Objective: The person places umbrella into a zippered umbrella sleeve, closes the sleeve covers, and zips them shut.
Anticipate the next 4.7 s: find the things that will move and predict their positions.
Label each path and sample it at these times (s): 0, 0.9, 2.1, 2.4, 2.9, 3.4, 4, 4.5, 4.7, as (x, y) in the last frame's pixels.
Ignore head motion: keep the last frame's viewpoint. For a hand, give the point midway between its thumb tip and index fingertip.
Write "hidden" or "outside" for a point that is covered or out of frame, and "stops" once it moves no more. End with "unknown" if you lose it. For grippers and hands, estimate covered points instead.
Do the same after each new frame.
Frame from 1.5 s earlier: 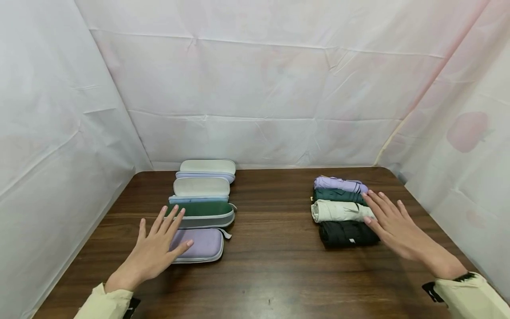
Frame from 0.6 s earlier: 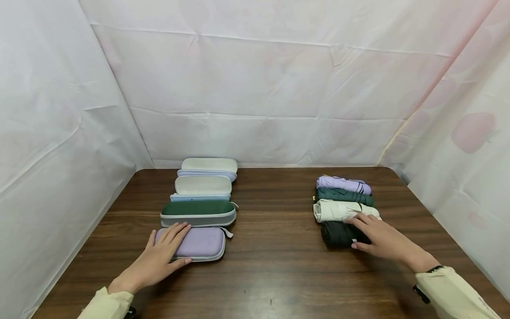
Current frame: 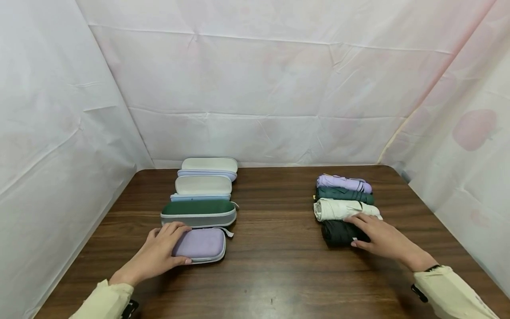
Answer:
purple zippered case: (191, 245) (198, 250) (260, 237) (272, 237) (279, 239) (276, 237) stops
black folded umbrella: (351, 233) (351, 233) (351, 233) (351, 233) (351, 233) (350, 235) (328, 241) (302, 246) (293, 247)
left hand: (189, 247) (201, 241) (262, 222) (277, 223) (284, 227) (280, 222) stops
right hand: (347, 233) (347, 232) (350, 236) (351, 237) (350, 235) (347, 234) (326, 241) (302, 249) (293, 248)

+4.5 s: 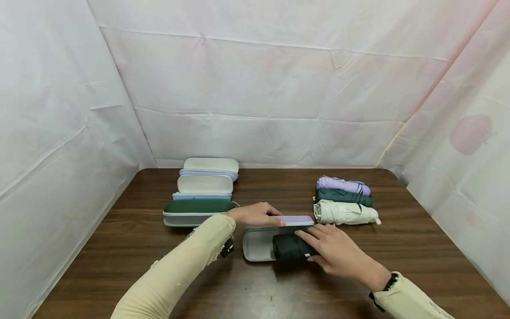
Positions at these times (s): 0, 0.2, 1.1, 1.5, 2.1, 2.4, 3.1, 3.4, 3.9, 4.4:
purple zippered case: (278, 235) (278, 234) (280, 235) (280, 236) (279, 238) (279, 241) (280, 244) stops
black folded umbrella: (302, 245) (293, 246) (279, 246) (278, 246) (279, 251) (279, 251) hidden hidden hidden hidden
left hand: (284, 222) (284, 222) (285, 222) (286, 224) (286, 229) (286, 234) (285, 244) (283, 246) (257, 231) (251, 235)
right hand: (302, 248) (293, 247) (278, 244) (276, 246) (304, 232) (294, 233) (283, 248) stops

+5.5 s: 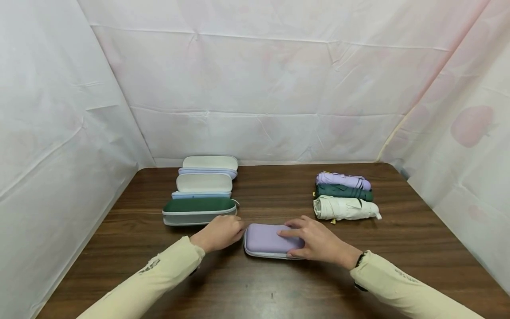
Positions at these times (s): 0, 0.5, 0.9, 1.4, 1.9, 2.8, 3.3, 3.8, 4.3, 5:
purple zippered case: (278, 241) (279, 241) (282, 243) (282, 243) (281, 245) (272, 249) (269, 245) (272, 245) (274, 243) (277, 243)
left hand: (240, 234) (239, 240) (241, 240) (242, 239) (245, 238) (253, 241) (247, 241) (243, 242) (238, 241) (235, 256)
right hand: (282, 247) (279, 246) (280, 232) (276, 243) (276, 239) (275, 245) (278, 247) (276, 241) stops

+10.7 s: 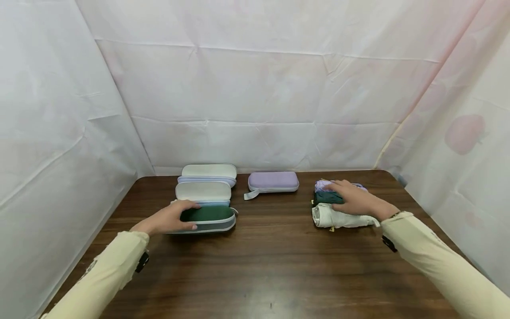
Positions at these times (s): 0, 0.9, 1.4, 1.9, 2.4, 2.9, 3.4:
dark green zippered case: (201, 219) (200, 223) (213, 224) (241, 222) (266, 224) stops
left hand: (197, 216) (196, 220) (207, 215) (238, 210) (264, 211) stops
right hand: (326, 198) (337, 219) (338, 219) (337, 219) (337, 220) (337, 220) (338, 224)

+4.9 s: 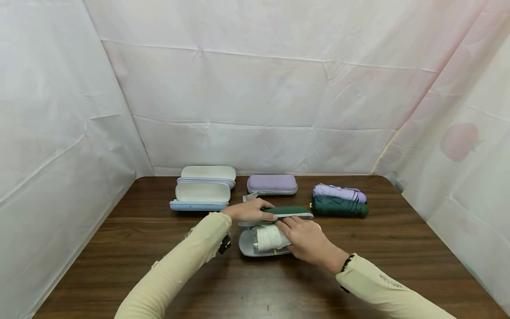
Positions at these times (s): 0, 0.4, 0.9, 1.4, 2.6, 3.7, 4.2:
dark green zippered case: (276, 229) (278, 229) (278, 230) (278, 232) (279, 239) (277, 241) (277, 242)
left hand: (276, 214) (279, 215) (279, 216) (280, 223) (283, 237) (277, 247) (260, 225)
right hand: (280, 236) (274, 240) (274, 241) (295, 224) (293, 238) (288, 243) (281, 243)

